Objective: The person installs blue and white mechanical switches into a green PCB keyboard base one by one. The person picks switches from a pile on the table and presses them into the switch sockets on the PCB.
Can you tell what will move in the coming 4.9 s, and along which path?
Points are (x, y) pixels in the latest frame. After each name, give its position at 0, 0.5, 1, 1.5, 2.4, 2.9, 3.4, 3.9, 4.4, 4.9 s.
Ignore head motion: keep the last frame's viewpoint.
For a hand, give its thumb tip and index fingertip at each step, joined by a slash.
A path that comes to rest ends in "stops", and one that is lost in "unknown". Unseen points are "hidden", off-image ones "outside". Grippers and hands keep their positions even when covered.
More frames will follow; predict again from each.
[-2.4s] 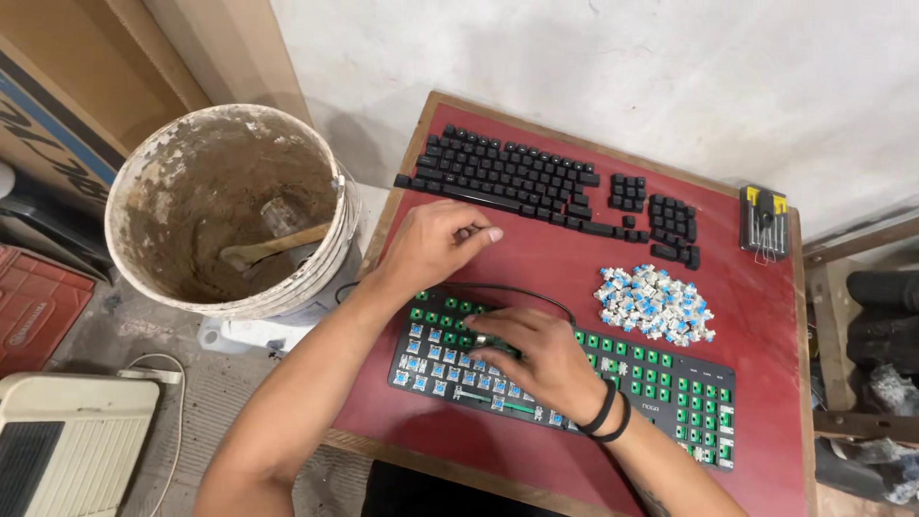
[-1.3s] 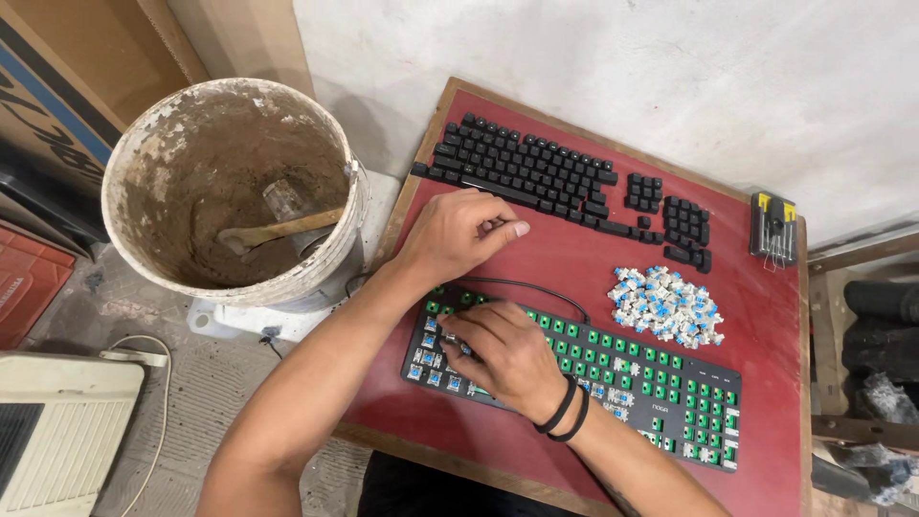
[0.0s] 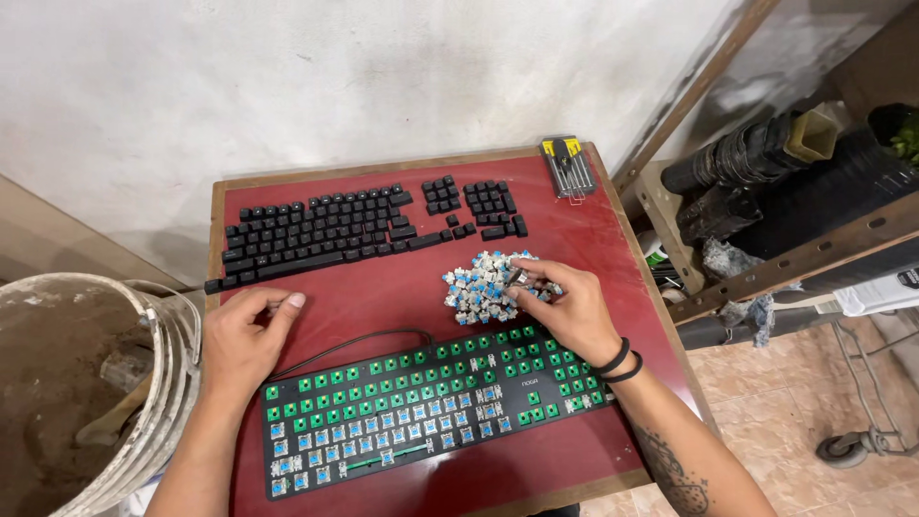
metal switch puller: (517, 277) (516, 291) (498, 294) (554, 254) (596, 223) (569, 219) (546, 219) (560, 215) (581, 213) (574, 215)
pile of blue and white switches: (488, 287) (488, 287) (488, 287) (502, 288) (523, 280) (512, 280) (513, 283) (518, 287) (527, 287) (529, 285)
left hand: (299, 296)/(295, 303) (292, 295)/(288, 301) (296, 297)/(291, 303) (448, 311)/(453, 299) (526, 313)/(547, 284) (498, 320)/(521, 270) (503, 318)/(533, 277) (518, 316)/(550, 273) (538, 309)/(566, 272) (545, 312)/(562, 267)
right hand: (513, 295)/(513, 259) (519, 306)/(509, 274) (503, 300)/(488, 277) (568, 258)/(553, 234) (615, 227)/(598, 209) (584, 222)/(570, 206) (564, 218)/(551, 206) (578, 214)/(564, 202) (598, 213)/(584, 200) (590, 215)/(574, 205)

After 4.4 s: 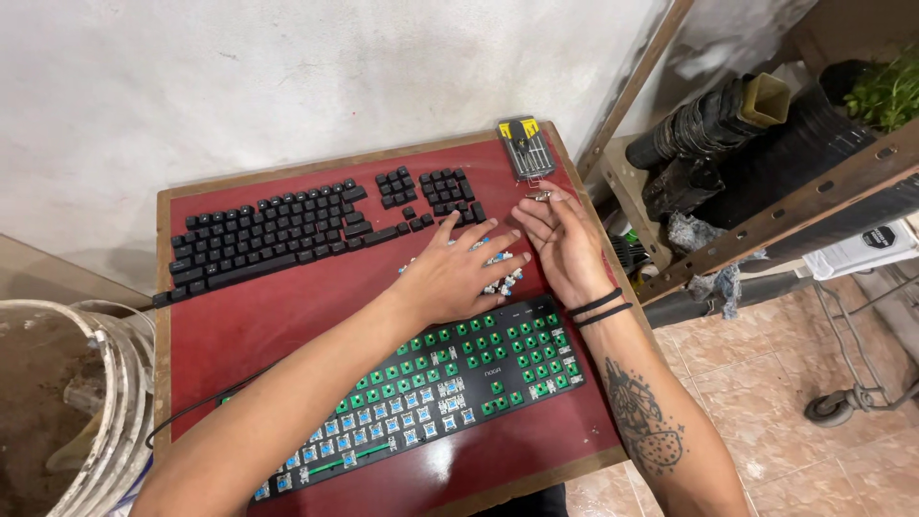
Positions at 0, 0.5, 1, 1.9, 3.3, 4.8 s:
metal switch puller: (538, 197) (532, 200) (534, 205) (528, 207) (367, 208) (369, 197)
pile of blue and white switches: (494, 276) (495, 274) (451, 279) stops
left hand: (501, 299)/(526, 259) (507, 301)/(521, 255) (422, 315)/(419, 251) (362, 311)/(350, 244) (205, 324)/(150, 300) (199, 324)/(147, 298)
right hand: (554, 196)/(541, 184) (547, 198)/(533, 189) (548, 203)/(533, 195) (543, 207)/(530, 196) (370, 199)/(360, 203) (373, 190)/(360, 192)

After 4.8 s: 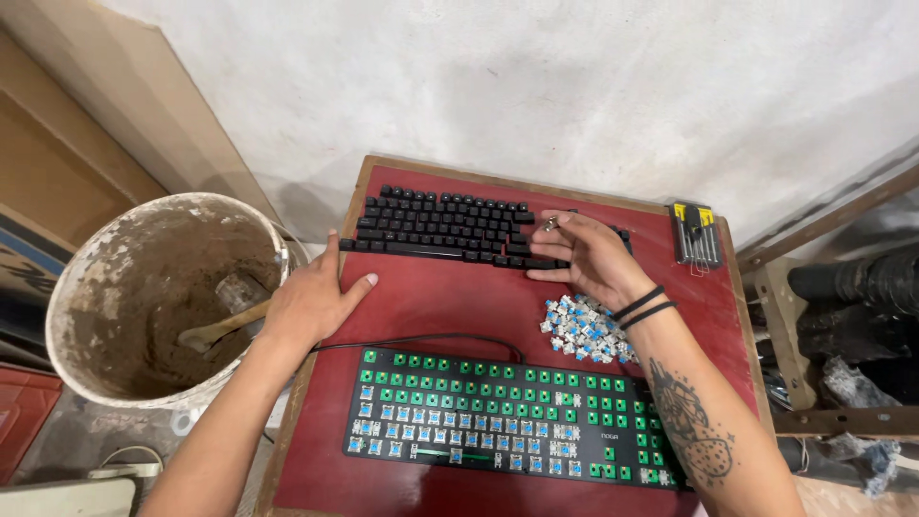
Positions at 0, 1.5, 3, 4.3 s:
metal switch puller: (550, 224) (597, 323) (374, 399) (648, 324)
left hand: (372, 275)/(334, 236) (376, 306)/(391, 297) (376, 323)/(382, 315) (381, 328)/(382, 321)
right hand: (559, 220)/(541, 216) (609, 328)/(593, 299) (360, 404)/(351, 386) (634, 334)/(648, 311)

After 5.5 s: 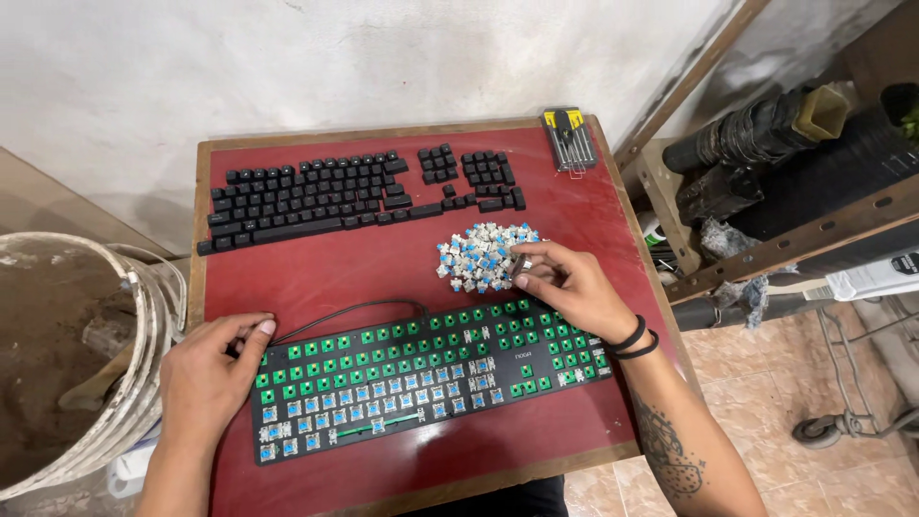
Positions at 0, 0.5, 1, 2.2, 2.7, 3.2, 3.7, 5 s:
metal switch puller: (520, 264) (465, 303) (290, 405) (328, 377) (509, 269) (503, 250) (508, 245) (441, 279)
blue and white switch: hidden hidden hidden (313, 383) (500, 269) (493, 251) (498, 246) hidden
right hand: (519, 279)/(511, 253) (457, 325)/(448, 282) (280, 423)/(264, 395) (316, 395)/(307, 370) (495, 284)/(499, 252) (494, 268)/(494, 236) (501, 261)/(501, 231) (444, 285)/(429, 262)

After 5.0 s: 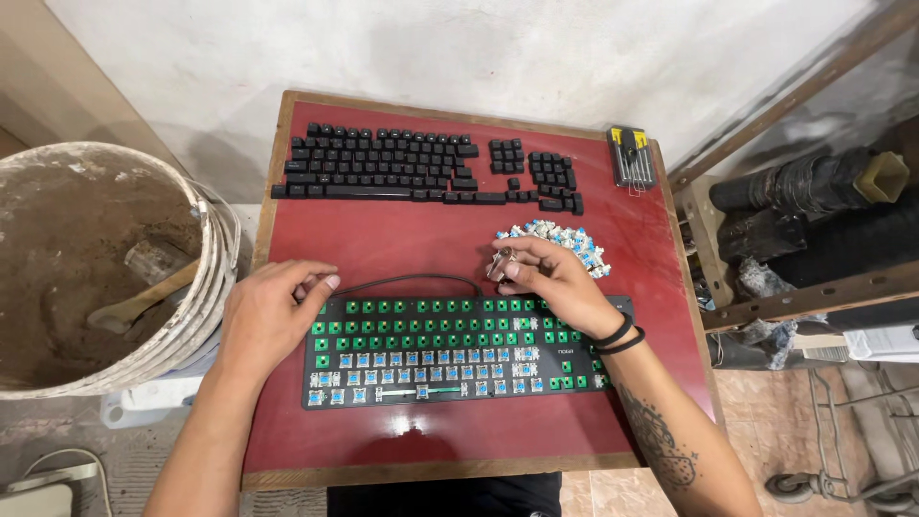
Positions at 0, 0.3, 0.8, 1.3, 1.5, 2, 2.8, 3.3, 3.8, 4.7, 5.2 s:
metal switch puller: (503, 261) (503, 250) (489, 268) (362, 353) (347, 358) (351, 374) (571, 263) (569, 262) (565, 261) (442, 335) (370, 357)
blue and white switch: hidden hidden hidden hidden hidden (358, 376) (561, 259) (556, 256) (551, 257) hidden hidden
left hand: (331, 281)/(334, 273) (331, 281)/(334, 273) (331, 283)/(333, 272) (330, 282)/(331, 272) (332, 282)/(333, 272) (333, 280)/(334, 272) (330, 286)/(332, 274) (324, 282)/(325, 274) (315, 280)/(315, 273) (378, 242)/(379, 235) (378, 241)/(378, 235)
right hand: (506, 268)/(492, 244) (512, 255)/(499, 230) (497, 275)/(486, 246) (352, 370)/(341, 343) (341, 369)/(328, 347) (335, 380)/(328, 362) (554, 272)/(563, 242) (553, 269)/(556, 247) (550, 275)/(556, 246) (441, 347)/(428, 322) (366, 368)/(349, 347)

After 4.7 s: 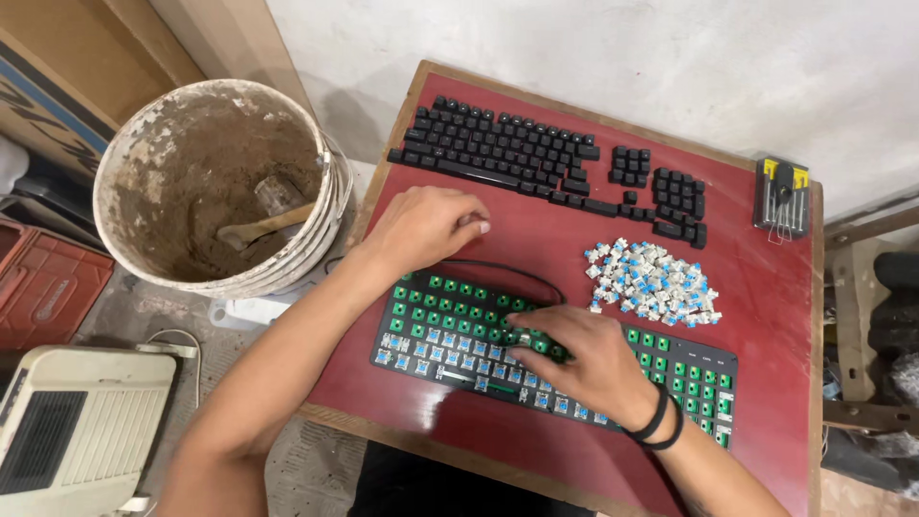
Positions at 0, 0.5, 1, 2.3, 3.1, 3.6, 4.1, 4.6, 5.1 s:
metal switch puller: (523, 337) (447, 337) (441, 347) (718, 293) (734, 301) (571, 324) (456, 340) (454, 349) (462, 340)
right hand: (518, 349)/(512, 321) (441, 347)/(430, 323) (430, 346)/(427, 332) (698, 303)/(716, 273) (710, 309)/(728, 278) (559, 340)/(556, 304) (448, 350)/(439, 325) (443, 349)/(440, 335) (453, 345)/(445, 322)

